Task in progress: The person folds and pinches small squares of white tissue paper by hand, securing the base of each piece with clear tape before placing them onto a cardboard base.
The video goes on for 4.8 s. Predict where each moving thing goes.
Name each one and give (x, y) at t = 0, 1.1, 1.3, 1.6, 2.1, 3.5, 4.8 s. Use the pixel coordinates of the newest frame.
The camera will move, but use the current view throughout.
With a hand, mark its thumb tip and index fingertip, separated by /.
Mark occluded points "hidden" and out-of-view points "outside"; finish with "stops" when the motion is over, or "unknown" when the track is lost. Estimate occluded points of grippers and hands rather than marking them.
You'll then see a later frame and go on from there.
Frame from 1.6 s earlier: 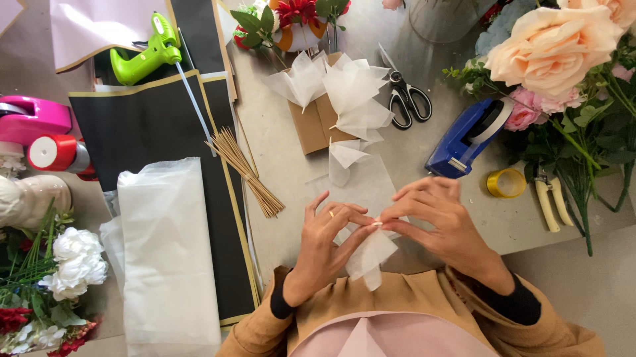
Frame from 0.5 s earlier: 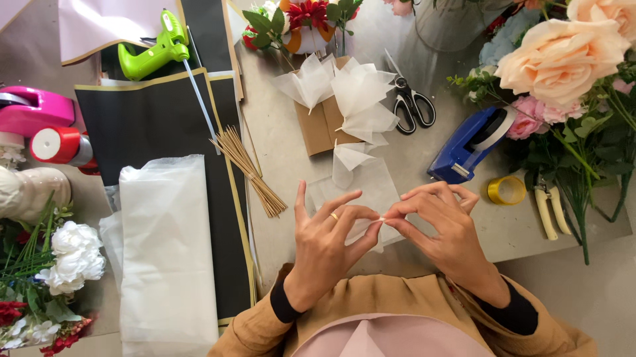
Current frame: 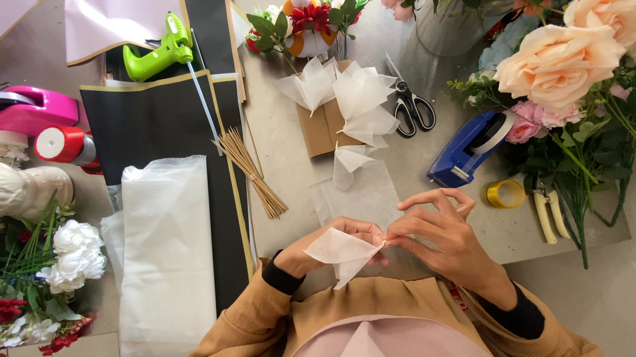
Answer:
folded white tissue piece: (344, 253) (365, 289) (380, 274) (385, 240) (395, 273) (374, 221) (372, 206)
left hand: (387, 238)/(387, 251) (392, 255)/(401, 270) (392, 244)/(395, 231) (403, 234)/(396, 229) (411, 236)/(416, 243) (350, 200)/(375, 211) (375, 238)/(368, 218)
right hand: (388, 238)/(387, 238) (400, 253)/(393, 257) (403, 241)/(405, 239) (410, 229)/(412, 228) (425, 236)/(423, 238) (416, 218)/(410, 216) (378, 233)/(382, 256)

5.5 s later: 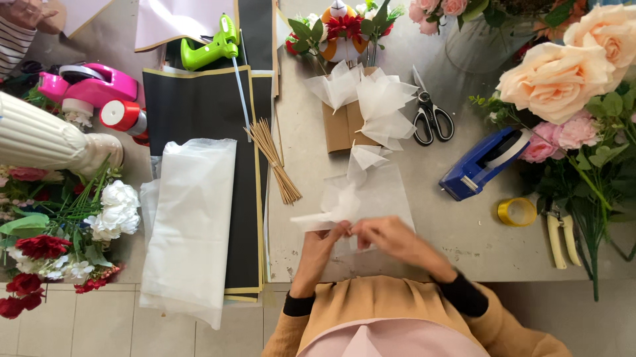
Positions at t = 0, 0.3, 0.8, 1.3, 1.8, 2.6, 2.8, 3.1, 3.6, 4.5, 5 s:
folded white tissue piece: (330, 211) (306, 210) (298, 161) (344, 80) (344, 93) (349, 85) stops
folded white tissue piece: (364, 162) (358, 164) (347, 119) (372, 112) (385, 95) hidden hidden hidden hidden hidden hidden
white tissue paper square: (380, 198) (380, 198) (380, 198) (380, 198) (380, 198) (380, 198) (380, 198) (380, 198) (395, 203) (397, 206) (440, 194)
left hand: (349, 222)/(350, 223) (329, 210)/(328, 213) (322, 169)/(315, 162) (351, 110)/(328, 115) (337, 127)/(320, 114) (330, 136)/(338, 134) (316, 150)/(321, 149) (330, 208)/(332, 200) (356, 230)/(346, 202) (367, 233)/(342, 195) (370, 229)/(343, 198)
right hand: (358, 230)/(359, 245) (364, 144)/(358, 145) (364, 110)/(370, 110) (366, 92)/(374, 88) (376, 91)/(379, 75) (345, 249)/(356, 234) (354, 236)/(362, 233) (344, 243)/(358, 232) (355, 235)/(370, 217) (375, 251)/(379, 239) (456, 205)/(466, 207)

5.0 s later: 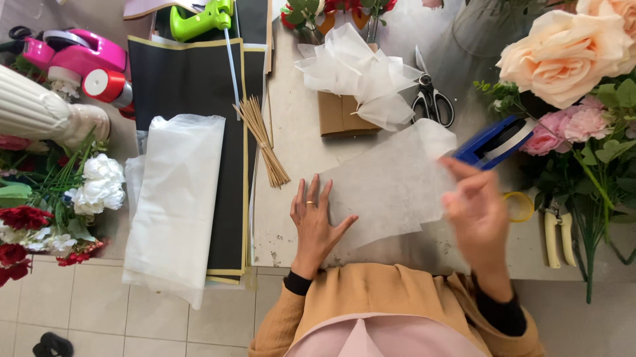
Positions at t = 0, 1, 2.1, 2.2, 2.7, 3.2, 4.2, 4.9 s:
white tissue paper square: (407, 174) (384, 176) (357, 192) (357, 194) (364, 174) (352, 169) (378, 178) (384, 203)
left hand: (357, 216)/(330, 182) (369, 188)/(384, 179) (357, 200)/(359, 189) (352, 195)/(357, 187) (351, 187)/(367, 180) (340, 180)/(350, 162) (399, 233)/(401, 184) (379, 208)/(387, 203)
right hand: (444, 194)/(455, 197) (356, 225)/(365, 223) (380, 192)/(372, 188) (378, 194)/(374, 183) (369, 205)/(365, 198) (371, 193)/(370, 191) (374, 204)/(385, 204) (400, 205)/(407, 206)

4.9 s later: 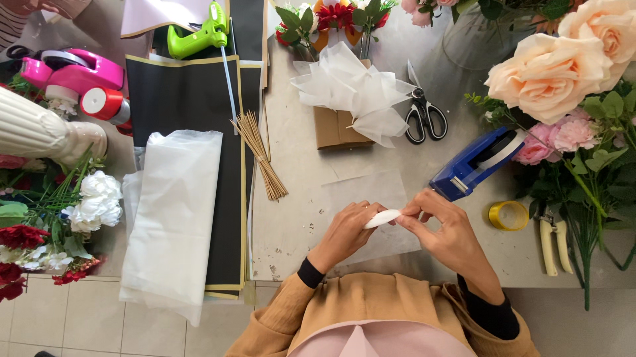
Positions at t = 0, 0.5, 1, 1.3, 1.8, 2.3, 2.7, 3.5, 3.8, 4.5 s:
white tissue paper square: (383, 217) (381, 212) (393, 225) (386, 222) (378, 222) (360, 241) (380, 229) (362, 233) (361, 236) (363, 238)
left hand: (378, 221)/(386, 217) (401, 234)/(405, 191) (393, 222)/(391, 236) (382, 218)/(378, 235) (388, 218)/(390, 212) (384, 229)/(386, 227) (381, 223)/(383, 226) (370, 212)/(368, 208) stops
right hand: (399, 219)/(405, 220) (394, 222)/(400, 226) (396, 228)/(402, 230) (391, 226)/(387, 215) (395, 214)/(393, 222) (388, 224)/(386, 225) (391, 224)/(387, 226) (463, 197)/(475, 186) (474, 183)/(476, 182) (460, 203)/(463, 211)

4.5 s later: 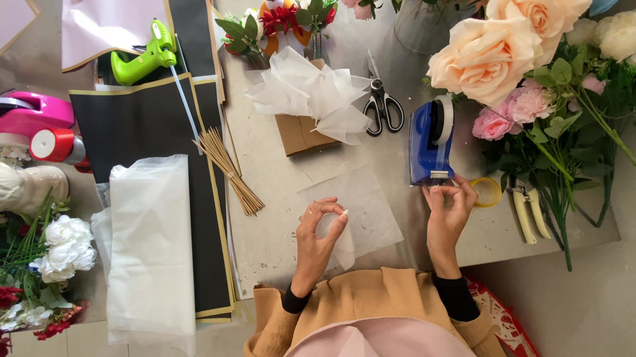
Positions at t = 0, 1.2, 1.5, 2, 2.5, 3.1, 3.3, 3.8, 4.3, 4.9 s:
white tissue paper square: (341, 240) (342, 251) (344, 252) (341, 261) (340, 233) (328, 284) (339, 258) (337, 252) (324, 265) (335, 268)
left hand: (345, 216)/(345, 212) (347, 216)/(348, 215) (349, 221)/(345, 217) (351, 236)/(352, 232) (360, 229)/(349, 220) (358, 258)/(362, 264) (352, 238)/(355, 217) (355, 238)/(355, 231) (352, 236)/(361, 247) (356, 242)/(356, 236)
right hand: (433, 187)/(437, 194) (356, 219)/(351, 182) (352, 215)/(350, 188) (357, 234)/(352, 233) (351, 219)/(352, 219) (357, 259)/(364, 259) (353, 235)/(361, 234) (362, 235)/(358, 232) stops

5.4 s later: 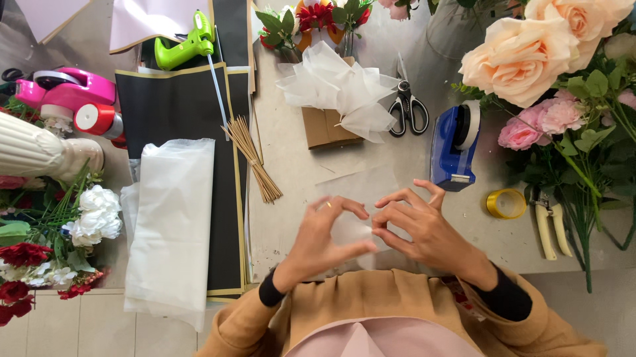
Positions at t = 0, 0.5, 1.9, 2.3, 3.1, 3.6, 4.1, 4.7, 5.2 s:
white tissue paper square: (354, 236) (355, 245) (362, 230) (361, 244) (346, 215) (351, 197) (350, 197) (352, 189) (380, 202)
left hand: (379, 250)/(364, 218) (370, 228)/(368, 226) (391, 245)/(370, 212) (375, 226)/(373, 221) (384, 236)/(376, 226) (368, 207)/(356, 209) (343, 216)/(346, 216) (359, 207)/(358, 214) (354, 216)/(363, 206)
right hand: (372, 229)/(378, 231) (379, 224)/(378, 224) (381, 217)/(386, 216) (383, 219)/(384, 221) (380, 203)/(378, 208) (367, 217)/(371, 221) (382, 198)/(376, 223) (354, 224)/(358, 233) (359, 228)/(358, 231)

